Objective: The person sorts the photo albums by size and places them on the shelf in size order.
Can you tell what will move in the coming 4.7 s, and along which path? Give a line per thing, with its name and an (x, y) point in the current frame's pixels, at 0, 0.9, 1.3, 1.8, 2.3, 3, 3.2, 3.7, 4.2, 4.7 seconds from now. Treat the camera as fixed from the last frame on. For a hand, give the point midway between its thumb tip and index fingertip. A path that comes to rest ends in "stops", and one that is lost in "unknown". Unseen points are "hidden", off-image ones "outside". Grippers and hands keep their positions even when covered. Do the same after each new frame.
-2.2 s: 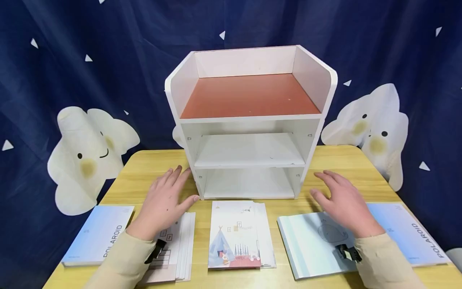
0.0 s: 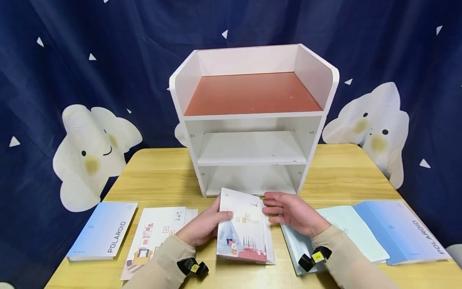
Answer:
stack of white booklets with tent cover: (243, 227) (239, 218) (240, 211) (234, 177) (230, 173) (226, 172) (223, 169) (222, 158) (222, 152) (222, 151)
left hand: (230, 203) (225, 205) (224, 198) (209, 175) (208, 177) (205, 176) (203, 175) (199, 166) (200, 177) (208, 187)
right hand: (268, 197) (249, 218) (252, 212) (250, 175) (250, 176) (248, 219) (246, 210) (244, 195) (244, 192) (251, 188)

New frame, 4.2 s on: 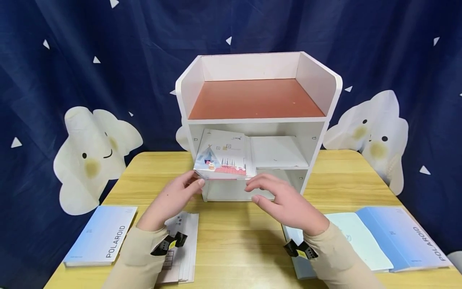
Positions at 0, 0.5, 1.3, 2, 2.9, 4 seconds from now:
stack of pale blue whale albums: (342, 240) (342, 240) (342, 240) (342, 240) (342, 240) (299, 242)
left hand: (203, 181) (211, 190) (215, 192) (217, 192) (223, 196) (226, 207)
right hand: (248, 196) (255, 192) (249, 190) (251, 193) (320, 222) (295, 229)

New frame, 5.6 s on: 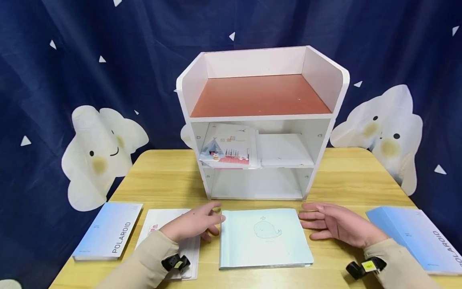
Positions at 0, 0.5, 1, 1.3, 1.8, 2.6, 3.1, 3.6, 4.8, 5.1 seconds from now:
stack of pale blue whale albums: (265, 237) (260, 236) (264, 237) (269, 239) (257, 229) (262, 205) (262, 206) (262, 204) (257, 191) (257, 190)
left hand: (222, 211) (223, 211) (230, 215) (234, 217) (225, 204) (230, 206) (229, 206) (229, 205) (236, 217) (244, 222)
right hand: (308, 208) (305, 212) (299, 213) (295, 216) (286, 219) (291, 205) (300, 204) (254, 240) (274, 217) (282, 215)

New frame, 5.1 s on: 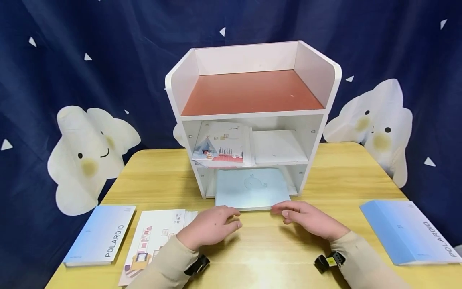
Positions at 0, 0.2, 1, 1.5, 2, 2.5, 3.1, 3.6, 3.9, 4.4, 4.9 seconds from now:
stack of white booklets with furniture cover: (157, 239) (157, 239) (157, 239) (157, 239) (157, 239) (157, 239) (157, 239) (168, 247) (180, 246) (220, 240) (245, 235)
left hand: (240, 220) (238, 219) (236, 209) (233, 206) (234, 208) (217, 211) (172, 233) (174, 235) (185, 233) (225, 227) (250, 221)

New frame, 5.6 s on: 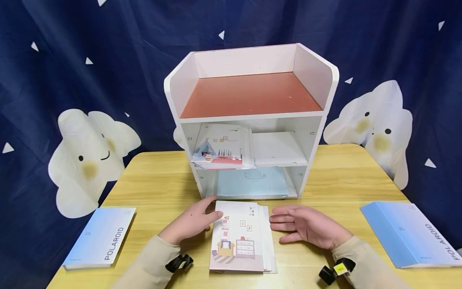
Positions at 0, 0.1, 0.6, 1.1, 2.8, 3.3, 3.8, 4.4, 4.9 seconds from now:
stack of white booklets with furniture cover: (242, 236) (242, 236) (243, 235) (246, 234) (262, 219) (283, 191) (281, 168) (279, 168) (279, 164)
left hand: (219, 204) (218, 205) (218, 211) (229, 223) (244, 209) (260, 179) (261, 170) (263, 173) (257, 167)
right hand: (279, 213) (280, 214) (280, 213) (280, 212) (280, 210) (302, 178) (301, 166) (302, 195) (272, 205)

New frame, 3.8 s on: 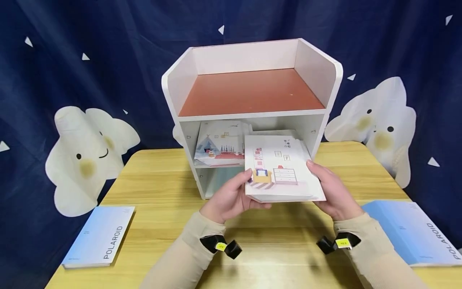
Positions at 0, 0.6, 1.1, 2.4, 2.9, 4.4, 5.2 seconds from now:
stack of white booklets with furniture cover: (282, 168) (280, 168) (280, 163) (274, 143) stops
left hand: (262, 169) (263, 172) (258, 166) (266, 185) (264, 177) (218, 208) (130, 206)
right hand: (302, 165) (303, 196) (272, 206) (296, 176) (292, 174) (282, 191) (285, 204)

